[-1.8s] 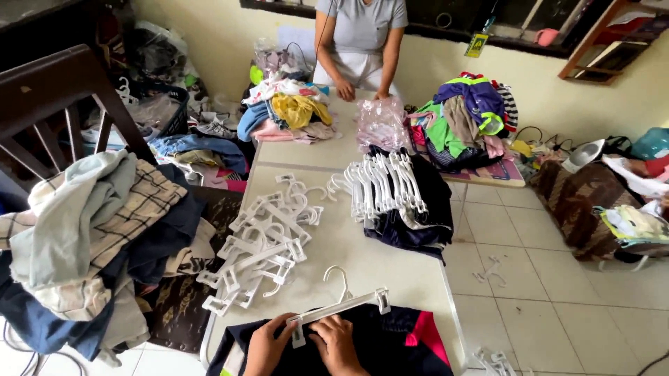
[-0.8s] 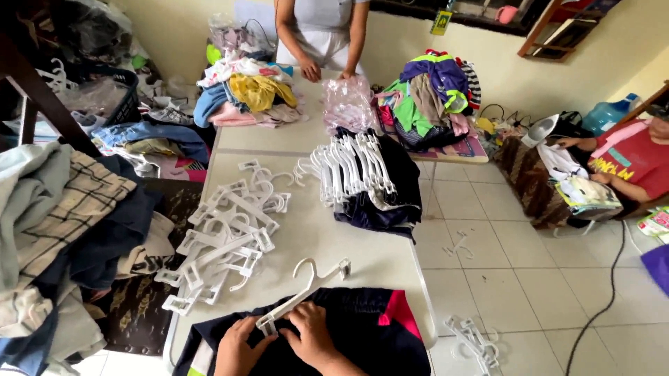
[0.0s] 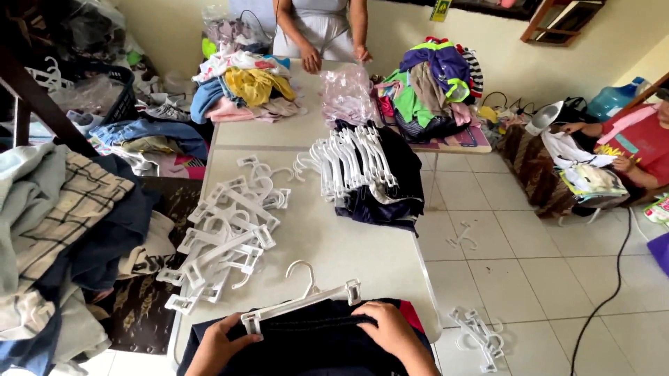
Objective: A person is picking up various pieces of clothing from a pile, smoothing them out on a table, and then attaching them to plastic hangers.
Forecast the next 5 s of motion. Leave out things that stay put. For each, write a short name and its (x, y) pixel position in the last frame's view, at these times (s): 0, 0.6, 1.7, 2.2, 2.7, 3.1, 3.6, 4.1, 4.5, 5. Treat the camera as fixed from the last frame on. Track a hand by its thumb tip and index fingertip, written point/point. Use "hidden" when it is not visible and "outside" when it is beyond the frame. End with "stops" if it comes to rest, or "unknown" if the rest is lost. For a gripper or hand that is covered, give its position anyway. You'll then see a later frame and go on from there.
white plastic clip hanger: (304, 302) (304, 304) (300, 309) (293, 315) (293, 316) (292, 317) (290, 318) (290, 316) stops
navy shorts with red and green panels: (314, 345) (307, 345) (320, 362) (319, 358) (321, 352) (320, 356) (317, 361) (319, 361) (319, 354) (320, 356)
left hand: (260, 337)/(252, 332) (257, 339)/(255, 332) (345, 312)/(344, 299) (346, 298)/(346, 299) (346, 297)/(348, 295) (347, 296)/(347, 293) (346, 299)/(345, 300) (347, 297)/(349, 296) (347, 297)/(346, 301) (353, 288)/(337, 301)
right hand: (357, 324)/(351, 315) (370, 307)/(365, 282) (360, 309)/(356, 312) (360, 328)/(359, 310) (359, 318)/(359, 318) stops

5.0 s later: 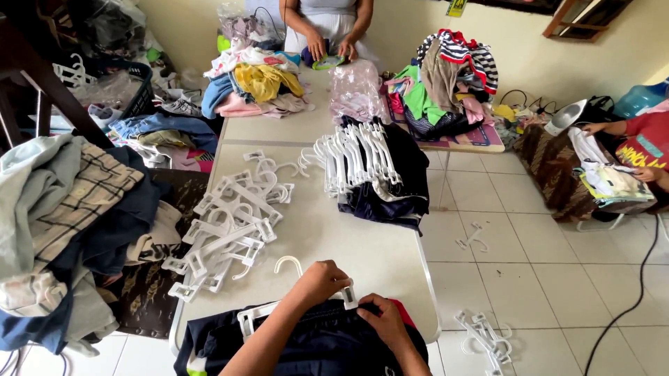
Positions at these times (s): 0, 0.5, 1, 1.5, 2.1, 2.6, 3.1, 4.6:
white plastic clip hanger: (291, 302) (291, 298) (292, 299) (297, 307) (310, 300) (310, 300) (310, 300) (390, 290)
navy shorts with red and green panels: (314, 345) (314, 345) (314, 345) (319, 348) (304, 344) (307, 344) (311, 349) (356, 316)
left hand: (349, 280)/(333, 292) (350, 282)/(348, 284) (348, 281)/(346, 284) (355, 297)/(352, 299) outside/(453, 346) unknown
right hand: (359, 310)/(357, 307) (357, 310)/(358, 307) (357, 311)/(357, 308) (361, 306)/(360, 302) (370, 300)/(368, 297) (370, 297)/(370, 295) (370, 298)/(370, 295) (364, 338)/(365, 329)

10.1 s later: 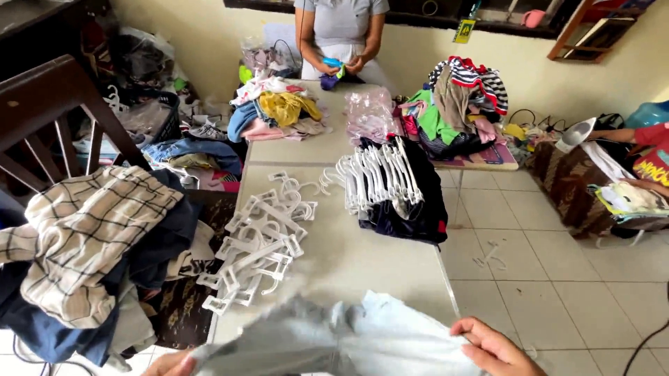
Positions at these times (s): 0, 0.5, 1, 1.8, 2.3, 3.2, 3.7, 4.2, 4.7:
light blue denim shorts: (337, 343) (351, 333) (335, 333) stops
left hand: (194, 359)/(221, 351) (251, 330)/(231, 347) outside (349, 352)/(328, 311) (337, 363)/(318, 319) (342, 334)/(331, 305) (332, 330)/(330, 301) (338, 330)/(330, 300) (338, 332)/(330, 303)
right hand: (462, 346)/(449, 341) (485, 308)/(479, 296) (417, 363)/(419, 316) (340, 324)/(345, 295) (340, 321)/(343, 296) (338, 327)/(345, 300) (326, 322)/(322, 289) (347, 313)/(356, 289) (358, 318)/(363, 293)

